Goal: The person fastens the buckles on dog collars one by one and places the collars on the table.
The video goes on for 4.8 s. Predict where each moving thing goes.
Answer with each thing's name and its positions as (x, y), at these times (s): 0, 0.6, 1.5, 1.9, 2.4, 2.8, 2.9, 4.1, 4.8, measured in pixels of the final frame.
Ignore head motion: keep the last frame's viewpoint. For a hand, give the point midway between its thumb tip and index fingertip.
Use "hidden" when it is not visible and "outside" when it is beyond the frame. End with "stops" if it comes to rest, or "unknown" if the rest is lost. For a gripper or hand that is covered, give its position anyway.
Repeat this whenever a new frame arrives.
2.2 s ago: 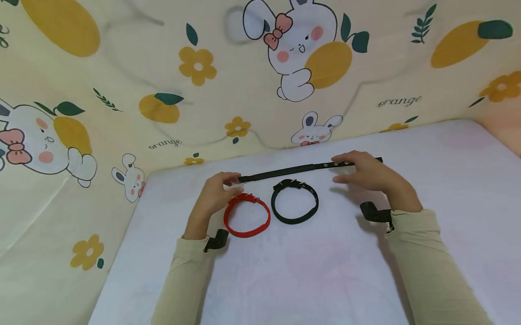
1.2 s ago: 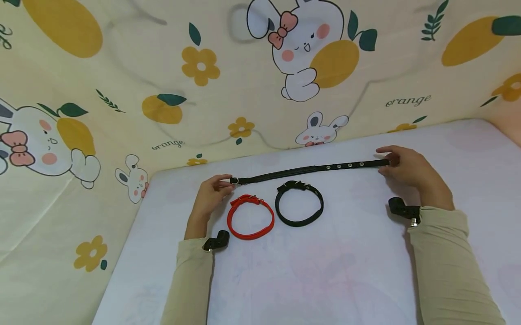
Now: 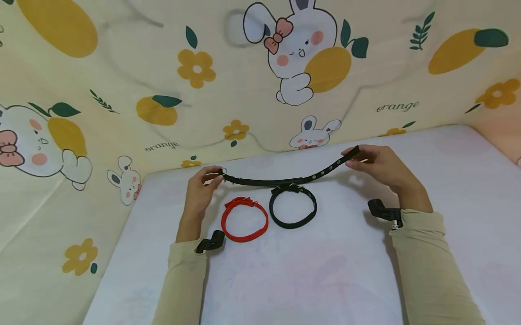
black dog collar with metal eyelets: (285, 182) (280, 187) (291, 205) (290, 206) (283, 203) (284, 199) (284, 198) (289, 206) (279, 210)
left hand: (227, 172) (226, 160) (271, 173) (275, 174) (268, 168) (263, 168) (263, 169) (275, 176) (266, 162)
right hand: (349, 160) (334, 145) (292, 178) (286, 178) (293, 175) (297, 176) (297, 175) (292, 175) (286, 172)

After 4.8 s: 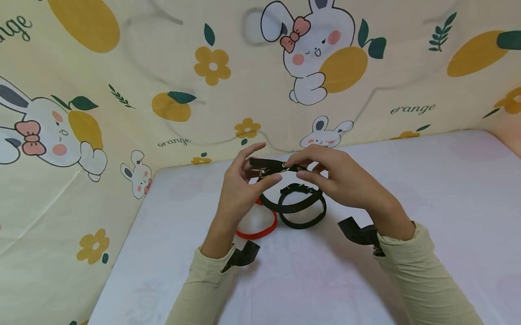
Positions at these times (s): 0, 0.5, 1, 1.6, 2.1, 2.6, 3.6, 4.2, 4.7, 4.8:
left hand: (278, 160) (276, 164) (278, 163) (281, 164) (279, 164) (272, 160) (276, 162) (267, 158) (272, 159) (274, 160)
right hand: (299, 171) (300, 165) (292, 161) (293, 168) (291, 170) (296, 168) (294, 168) (290, 171) (296, 156) (295, 157)

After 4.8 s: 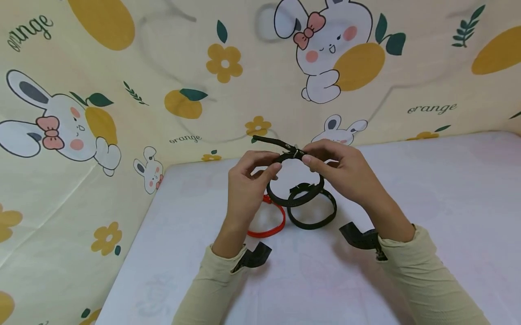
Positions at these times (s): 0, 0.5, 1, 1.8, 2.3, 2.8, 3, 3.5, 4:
black dog collar with metal eyelets: (296, 202) (296, 201) (296, 199) (294, 189) (291, 184) (290, 188) (290, 187) (289, 193) (289, 199)
left hand: (284, 160) (287, 161) (288, 161) (282, 160) (273, 157) (276, 156) (277, 157) (296, 168) (292, 167)

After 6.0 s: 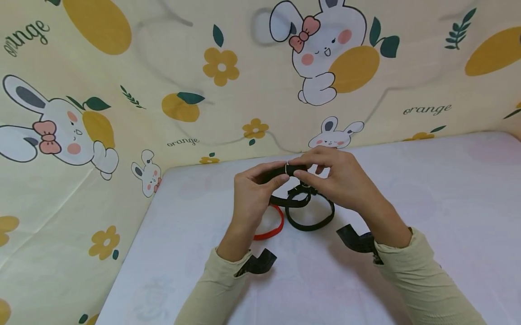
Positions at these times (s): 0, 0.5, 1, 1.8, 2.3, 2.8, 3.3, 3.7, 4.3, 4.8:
black dog collar with metal eyelets: (286, 202) (286, 197) (288, 198) (294, 198) (298, 200) (294, 199) (293, 203) (289, 201) (277, 191) (275, 190)
left hand: (293, 169) (277, 159) (273, 157) (267, 157) (276, 157) (272, 157) (277, 176) (275, 176) (266, 173) (265, 175)
right hand: (298, 170) (302, 168) (302, 162) (311, 156) (316, 153) (315, 168) (314, 172) (309, 176) (296, 170) (294, 171)

